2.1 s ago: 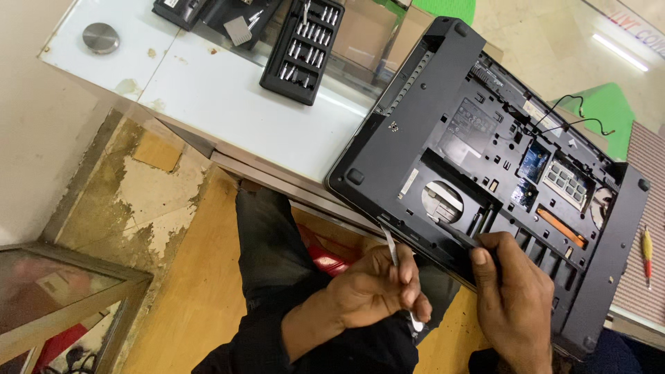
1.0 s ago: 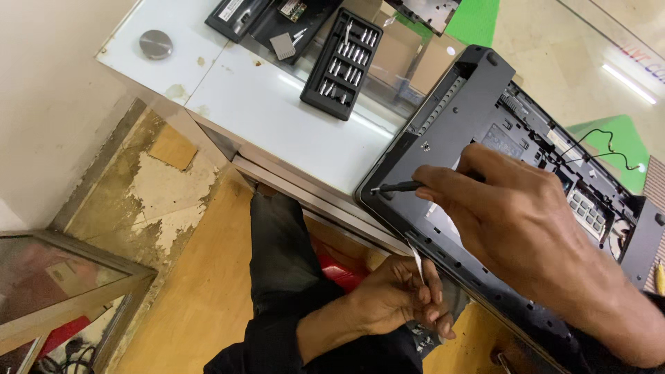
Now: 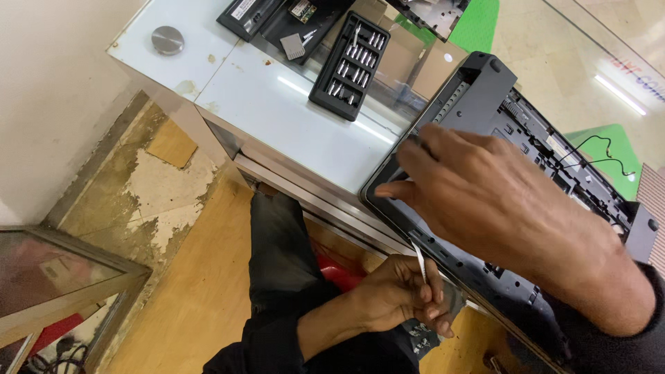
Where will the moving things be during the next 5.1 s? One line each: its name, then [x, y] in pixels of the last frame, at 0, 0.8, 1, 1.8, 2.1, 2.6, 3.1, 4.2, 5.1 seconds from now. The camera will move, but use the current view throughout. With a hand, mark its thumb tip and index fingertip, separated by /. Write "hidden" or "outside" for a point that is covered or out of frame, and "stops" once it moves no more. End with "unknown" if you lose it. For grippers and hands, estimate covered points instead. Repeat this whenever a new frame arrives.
black precision screwdriver: [402, 175] [401, 180] [401, 181] [403, 181] [407, 177] [460, 221] [437, 240] [454, 265] [657, 298]
flat metal pry tool: [426, 285] [425, 283] [425, 284] [426, 285] [425, 284] [427, 285] [420, 290] [384, 269] [380, 263]
left hand: [428, 294]/[437, 298] [429, 295]/[438, 299] [431, 294]/[438, 299] [431, 295]/[438, 299] [432, 296]/[438, 297] [431, 295]/[438, 301] [430, 290]/[437, 302] [395, 264]/[387, 293] [396, 266]/[397, 277]
right hand: [394, 188]/[420, 179] [401, 193]/[424, 189] [406, 193]/[405, 174] [410, 193]/[397, 171] [416, 183]/[405, 171] [457, 264]/[483, 237] [438, 266]/[458, 247] [447, 261]/[461, 267] [647, 307]/[663, 310]

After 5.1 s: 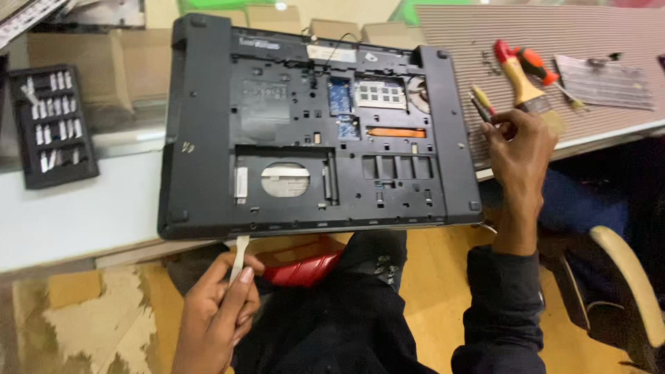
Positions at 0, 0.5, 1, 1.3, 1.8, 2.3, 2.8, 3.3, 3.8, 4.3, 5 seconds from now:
black laptop: [318, 129] [318, 129] [318, 129] [318, 129] [318, 129] [318, 129] [318, 129] [318, 129] [328, 125] [316, 124] [295, 105]
flat metal pry tool: [235, 276] [237, 269] [236, 270] [235, 269] [234, 274] [219, 278] [222, 297] [228, 272] [130, 275] [158, 235] [193, 266]
left hand: [250, 267]/[264, 272] [245, 267]/[261, 274] [240, 264]/[257, 279] [241, 266]/[257, 280] [240, 273]/[254, 285] [222, 273]/[245, 287] [227, 264]/[241, 269] [229, 245]/[246, 261] [139, 266]/[161, 256] [160, 227]/[158, 201] [203, 263]/[185, 236]
right hand: [486, 124]/[495, 118] [320, 236]/[314, 206] [260, 232]/[272, 209] [254, 223]/[263, 212] [256, 215]/[263, 211] [254, 226]/[263, 216] [255, 223]/[266, 221] [266, 207]/[250, 199] [452, 209]/[470, 195] [461, 199]/[479, 175] [448, 127]/[461, 106]

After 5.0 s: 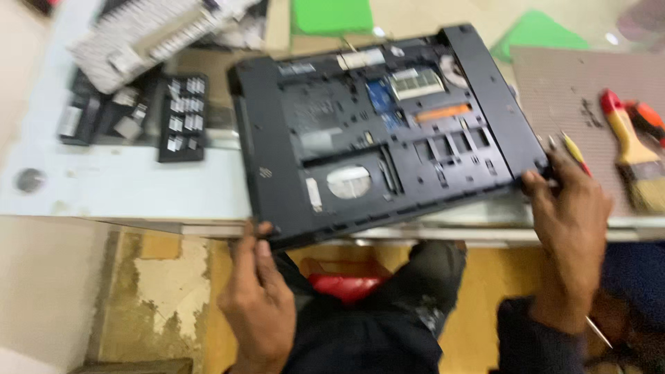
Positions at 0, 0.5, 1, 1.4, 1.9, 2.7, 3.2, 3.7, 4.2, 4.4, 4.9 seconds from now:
flat metal pry tool: [255, 249] [231, 276] [335, 264] [415, 256] [386, 260] [349, 245] [329, 245] [326, 253] [316, 257] [313, 257] [304, 244]
left hand: [263, 249]/[254, 224] [239, 266]/[251, 249] [354, 317]/[370, 280] [325, 246]/[330, 215] [315, 223]/[319, 220] [308, 218]/[309, 222] [306, 218]/[305, 222] [312, 210]/[303, 219] [245, 267]/[246, 249] [264, 264]/[257, 239] [265, 259]/[259, 243]
right hand: [526, 175]/[546, 156] [520, 182]/[538, 162] [380, 305]/[369, 300] [420, 267]/[415, 256] [403, 266]/[389, 249] [356, 252]/[341, 237] [324, 254]/[324, 241] [323, 252]/[318, 240] [320, 251]/[314, 247] [316, 254]/[312, 246] [303, 244]/[303, 243]

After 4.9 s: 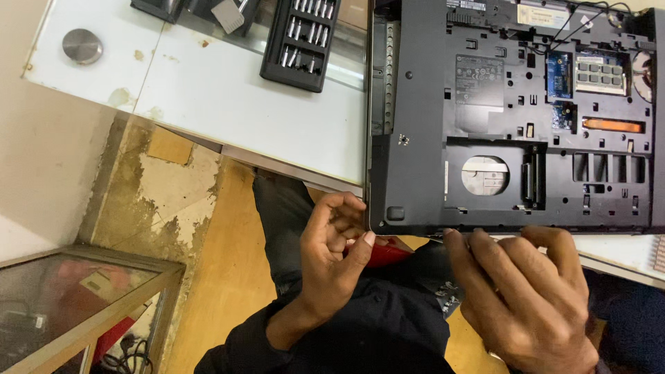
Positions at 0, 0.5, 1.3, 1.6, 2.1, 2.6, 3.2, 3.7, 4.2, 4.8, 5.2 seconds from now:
black laptop: [531, 121] [531, 121] [531, 121] [531, 121] [536, 121] [535, 123] [520, 131] [498, 143] [490, 149] [506, 103] [504, 88]
flat metal pry tool: [457, 244] [474, 224] [500, 192] [485, 224] [498, 229] [545, 262] [599, 289] [593, 291] [594, 303] [639, 172] [644, 159]
left hand: [371, 233]/[361, 210] [356, 226]/[350, 211] [362, 213]/[364, 177] [381, 216]/[375, 174] [415, 237]/[385, 152] [441, 160]/[430, 106] [429, 153]/[437, 147] [412, 187]/[395, 154] [413, 231]/[391, 204] [525, 278]/[518, 253] [532, 279]/[529, 247]
right hand: [461, 245]/[451, 240] [571, 188]/[504, 171] [506, 181]/[502, 169] [468, 244]/[485, 199] [474, 233]/[489, 204] [548, 258]/[527, 272] [568, 246]/[532, 255] [557, 258]/[532, 268] [576, 259]/[574, 264] [638, 156]/[635, 197] [645, 162]/[643, 174]

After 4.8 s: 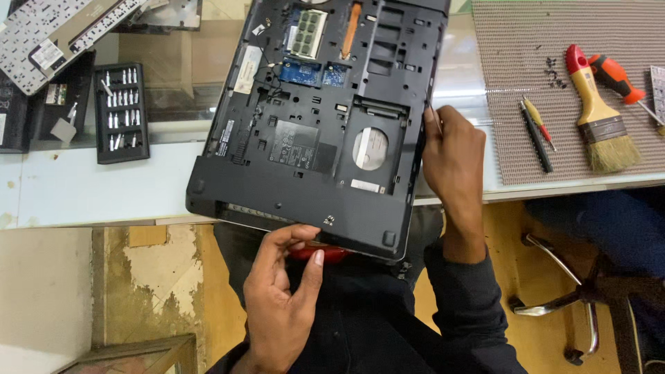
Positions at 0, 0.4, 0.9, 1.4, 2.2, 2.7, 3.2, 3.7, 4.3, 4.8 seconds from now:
black laptop: [331, 106] [336, 92] stops
flat metal pry tool: [436, 123] [428, 112] [475, 229] [468, 217] [465, 214] [463, 218] [462, 221] [458, 224] [471, 236] [441, 238]
left hand: [317, 252]/[310, 234] [340, 248]/[335, 222] [393, 232]/[404, 159] [413, 225]/[403, 161] [409, 226]/[404, 164] [411, 225]/[404, 161] [431, 171]/[403, 159] [424, 150]/[397, 155] [375, 228]/[393, 160] [381, 229]/[389, 161]
right hand: [429, 111]/[444, 143] [428, 115]/[436, 123] [477, 232]/[480, 224] [453, 221]/[468, 209] [454, 217]/[469, 210] [458, 223]/[467, 214] [451, 219]/[467, 227] [453, 225]/[460, 221] [465, 234]/[469, 245] [437, 237]/[465, 256]

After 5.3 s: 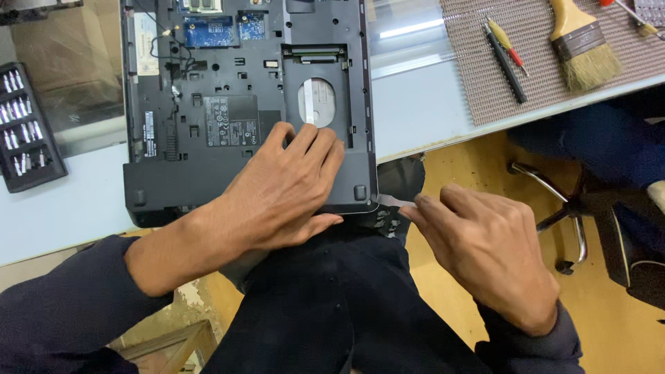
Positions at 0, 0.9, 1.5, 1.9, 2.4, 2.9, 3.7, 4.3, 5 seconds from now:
flat metal pry tool: [416, 207] [400, 208] [409, 207] [395, 212] [388, 213] [395, 211] [411, 150] [379, 136] [390, 142]
left hand: [345, 221]/[328, 144] [340, 225]/[326, 151] [349, 215]/[328, 152] [367, 99]/[351, 89] [375, 125]/[328, 135] [359, 101]/[322, 136] [351, 107]/[360, 115] [357, 108]/[369, 110] [343, 101]/[366, 109]
right hand: [403, 209]/[439, 225] [387, 204]/[411, 220] [406, 206]/[418, 214] [392, 213]/[405, 230] [387, 212]/[391, 239] [390, 215]/[403, 222] [401, 145]/[410, 151] [401, 165]/[392, 167] [393, 137]/[387, 158]

